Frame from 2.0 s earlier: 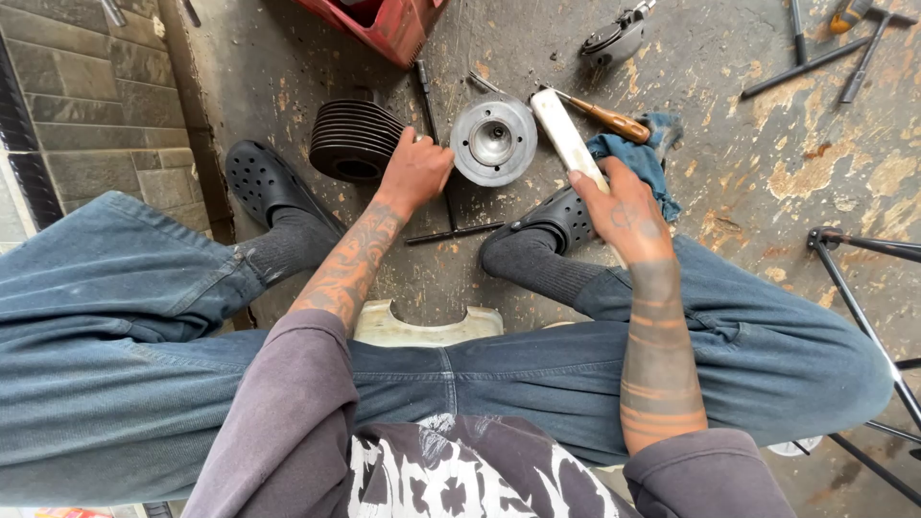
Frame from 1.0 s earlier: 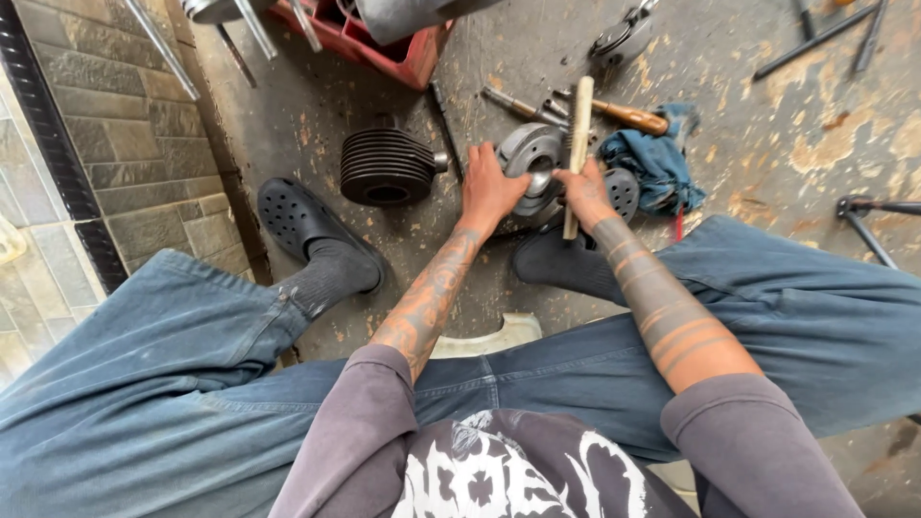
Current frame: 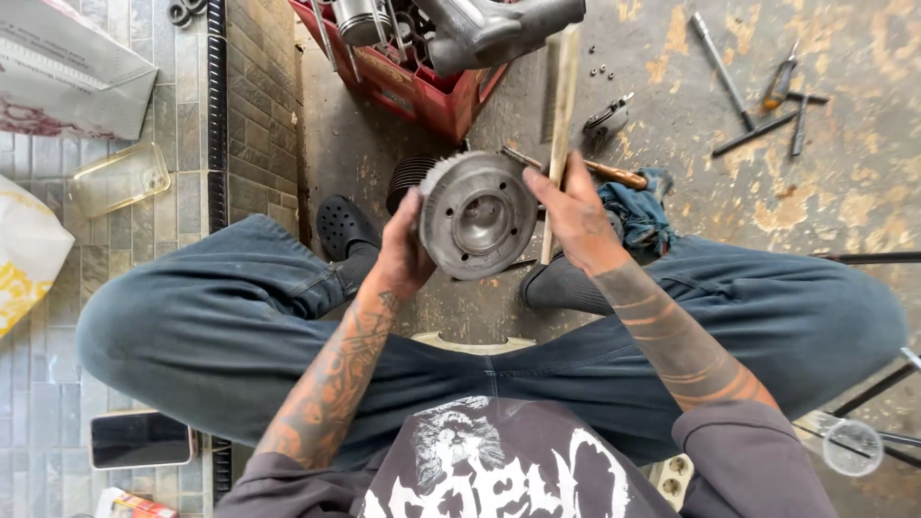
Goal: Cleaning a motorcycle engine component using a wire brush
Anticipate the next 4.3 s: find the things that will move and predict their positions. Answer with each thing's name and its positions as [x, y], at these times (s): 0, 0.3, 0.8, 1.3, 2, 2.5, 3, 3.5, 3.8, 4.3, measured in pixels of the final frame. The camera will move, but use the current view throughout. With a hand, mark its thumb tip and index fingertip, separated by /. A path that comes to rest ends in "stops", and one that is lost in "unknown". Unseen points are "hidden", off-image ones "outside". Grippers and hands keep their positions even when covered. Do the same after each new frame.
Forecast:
round silver cylinder head: [478, 214] [488, 189] [449, 181] [428, 216] [457, 243] [455, 246] [449, 247] [446, 243] [447, 243] [433, 231]
wooden-handled wire brush: [558, 137] [617, 83] [614, 77] [486, 181] [496, 162] [460, 198] [456, 205] [488, 161] [482, 163] [444, 210]
left hand: [415, 178]/[456, 176] [401, 165]/[460, 163] [362, 153]/[428, 149] [363, 190]/[403, 183] [406, 206]/[449, 218] [405, 210]/[441, 223] [405, 199]/[454, 217] [394, 209]/[433, 217] [396, 210]/[430, 215] [380, 215]/[422, 220]
right hand: [520, 170]/[543, 140] [556, 126]/[562, 124] [577, 101]/[558, 105] [494, 188]/[500, 159] [483, 151]/[509, 145] [447, 185]/[466, 183] [441, 193]/[462, 189] [470, 149]/[501, 148] [467, 149]/[497, 157] [431, 194]/[457, 202]

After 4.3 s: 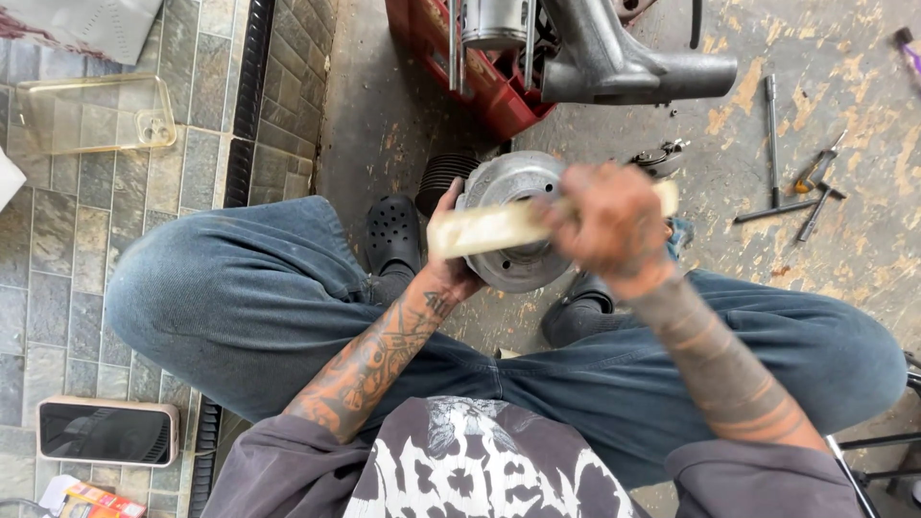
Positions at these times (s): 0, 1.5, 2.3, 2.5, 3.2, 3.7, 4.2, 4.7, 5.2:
round silver cylinder head: [520, 222] [522, 243] [527, 248] [524, 243] [515, 228] [520, 236] [529, 256] [541, 267] [536, 264]
wooden-handled wire brush: [553, 217] [547, 246] [598, 189] [593, 191] [581, 193] [596, 186] [561, 251] [628, 186] [609, 191]
left hand: [460, 185]/[508, 198] [470, 189]/[508, 198] [475, 193]/[518, 201] [464, 195]/[508, 198] [447, 185]/[496, 181] [455, 185]/[507, 186] [475, 200]/[515, 214] [496, 211]/[535, 223] [491, 209]/[529, 222]
right hand: [544, 194]/[571, 207] [519, 240]/[563, 233] [597, 168]/[628, 183] [594, 172]/[618, 183] [563, 195]/[591, 214] [595, 167]/[623, 187] [535, 246]/[574, 236] [611, 161]/[644, 154] [588, 188]/[631, 154]

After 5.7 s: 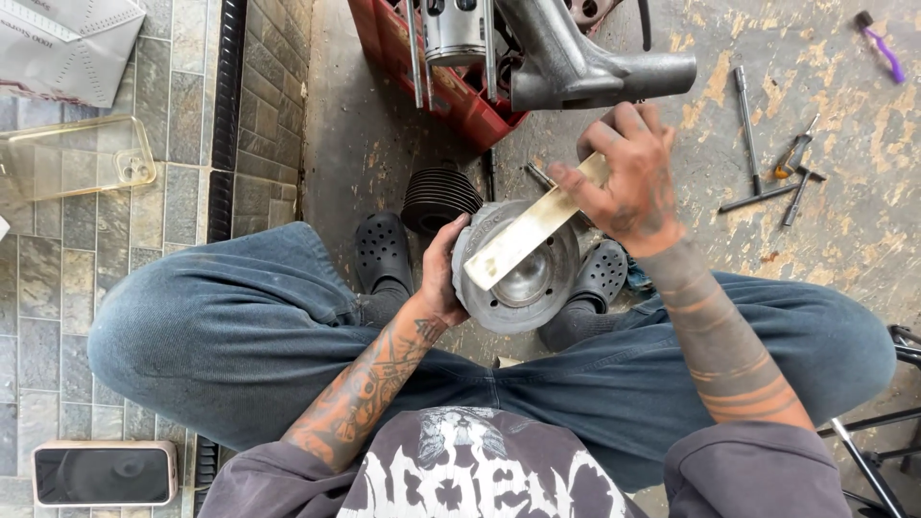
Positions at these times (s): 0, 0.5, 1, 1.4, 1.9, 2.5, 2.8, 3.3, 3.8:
round silver cylinder head: [517, 266] [519, 263] [514, 260] [525, 254] [556, 254] [501, 276] [508, 274] [488, 259] [469, 238]
wooden-handled wire brush: [566, 199] [594, 160] [544, 213] [595, 154] [630, 183] [564, 198] [552, 210] [556, 211] [463, 167]
left hand: [465, 210]/[506, 227] [470, 209]/[508, 225] [460, 214]/[502, 225] [465, 202]/[515, 212] [462, 198]/[544, 187] [381, 234]/[472, 196] [443, 198]/[501, 169] [463, 195]/[494, 162] [383, 298]/[378, 181]
right hand: [555, 168]/[593, 167] [612, 112]/[627, 130] [554, 155]/[573, 172] [606, 109]/[631, 121] [662, 101]/[686, 150] [609, 121]/[582, 156] [610, 130]/[581, 166] [622, 115]/[567, 145] [522, 78]/[518, 114]

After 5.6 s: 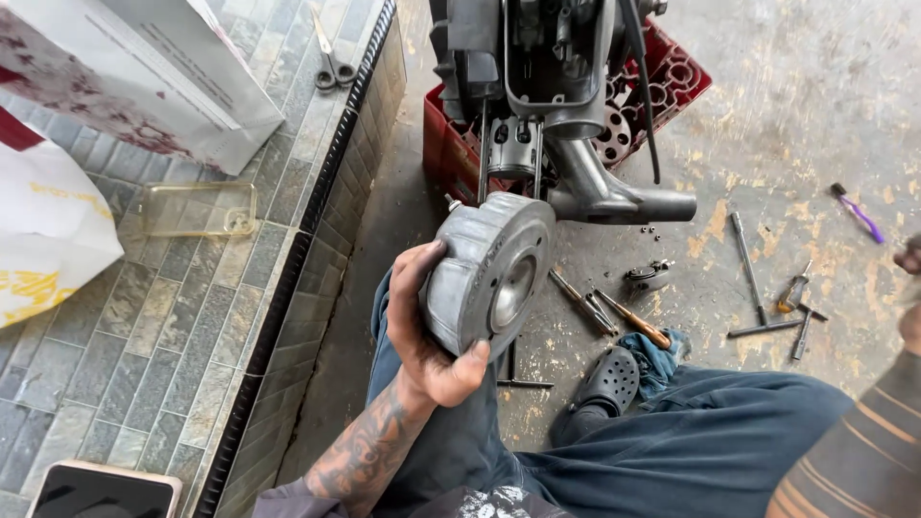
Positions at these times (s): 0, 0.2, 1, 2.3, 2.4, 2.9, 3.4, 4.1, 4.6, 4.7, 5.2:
round silver cylinder head: [489, 273] [510, 267] [470, 278] [472, 259] [469, 261] [473, 261] stops
wooden-handled wire brush: hidden hidden [588, 334] [592, 290] [564, 322] [568, 323] [570, 324] [563, 309] [560, 311] [570, 301] [566, 300]
left hand: [482, 345]/[439, 250] [508, 343]/[474, 253] [456, 334]/[404, 224] [455, 308]/[400, 208] [452, 307]/[398, 206] [458, 309]/[402, 208] [468, 309]/[409, 210] [470, 302]/[404, 209] [468, 300]/[409, 208] [462, 300]/[405, 207] [457, 303]/[400, 209]

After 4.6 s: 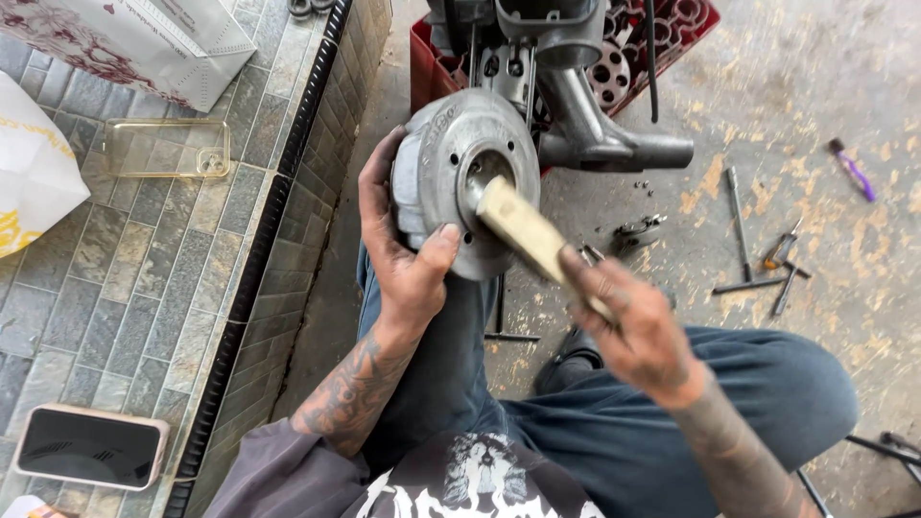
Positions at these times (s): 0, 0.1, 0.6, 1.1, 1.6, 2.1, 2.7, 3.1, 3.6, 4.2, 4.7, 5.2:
round silver cylinder head: [466, 183] [465, 183] [464, 184] [463, 183] [462, 181] [454, 189] [456, 184] [466, 186] [481, 198] [481, 193] [474, 181] [475, 186]
wooden-handled wire brush: [553, 252] [563, 240] [559, 240] [551, 241] [545, 253] [529, 286] [536, 244] [553, 212] [565, 181] [512, 157] [523, 98] [531, 87]
left hand: [456, 231]/[392, 132] [449, 231]/[387, 131] [444, 233]/[382, 132] [442, 230]/[382, 127] [421, 228]/[376, 125] [399, 240]/[369, 126] [402, 230]/[374, 117] [417, 233]/[386, 120] [402, 191]/[418, 114] [398, 172]/[417, 101] [398, 169]/[407, 107] [404, 174]/[411, 113]
right hand: [582, 295]/[571, 245] [580, 295]/[567, 250] [580, 296]/[567, 249] [578, 294]/[563, 242] [566, 299]/[557, 251] [567, 299]/[551, 273] [571, 288]/[557, 247] [572, 267]/[574, 212] [571, 215]/[566, 166] [554, 151]/[543, 114] [544, 138]/[533, 78] [549, 116]/[528, 78]

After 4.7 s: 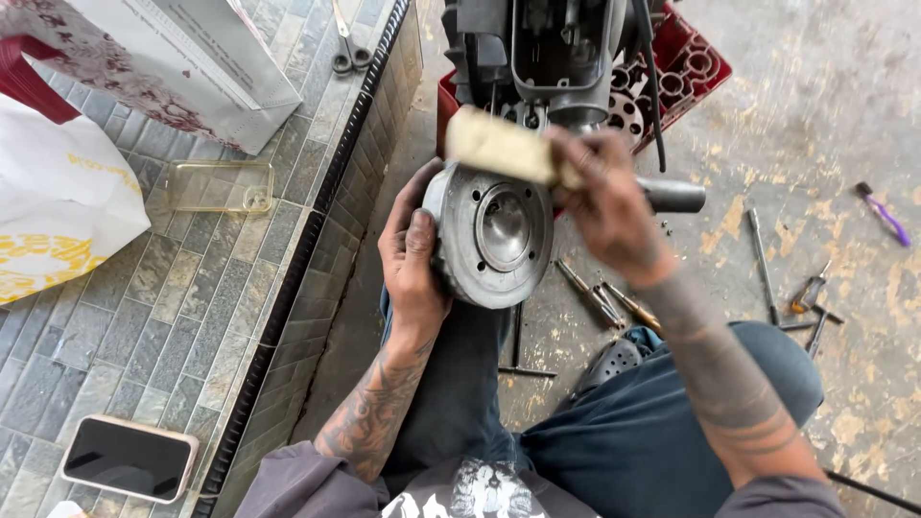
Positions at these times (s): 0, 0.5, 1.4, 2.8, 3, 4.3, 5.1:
round silver cylinder head: [489, 232] [490, 236] [473, 260] [480, 274] [477, 269] [468, 268] [452, 262]
wooden-handled wire brush: [537, 158] [545, 148] [594, 221] [581, 226] [588, 231] [604, 248] [556, 292]
left hand: [422, 221]/[433, 166] [428, 225]/[436, 172] [432, 233]/[466, 172] [461, 353]/[427, 191] [442, 294]/[441, 188] [419, 273]/[419, 184] [400, 277]/[395, 190]
right hand: [555, 193]/[546, 142] [561, 174]/[542, 140] [605, 264]/[576, 216] [553, 263]/[553, 219] [552, 266]/[554, 234] [590, 275]/[573, 254] [564, 295]/[541, 274]

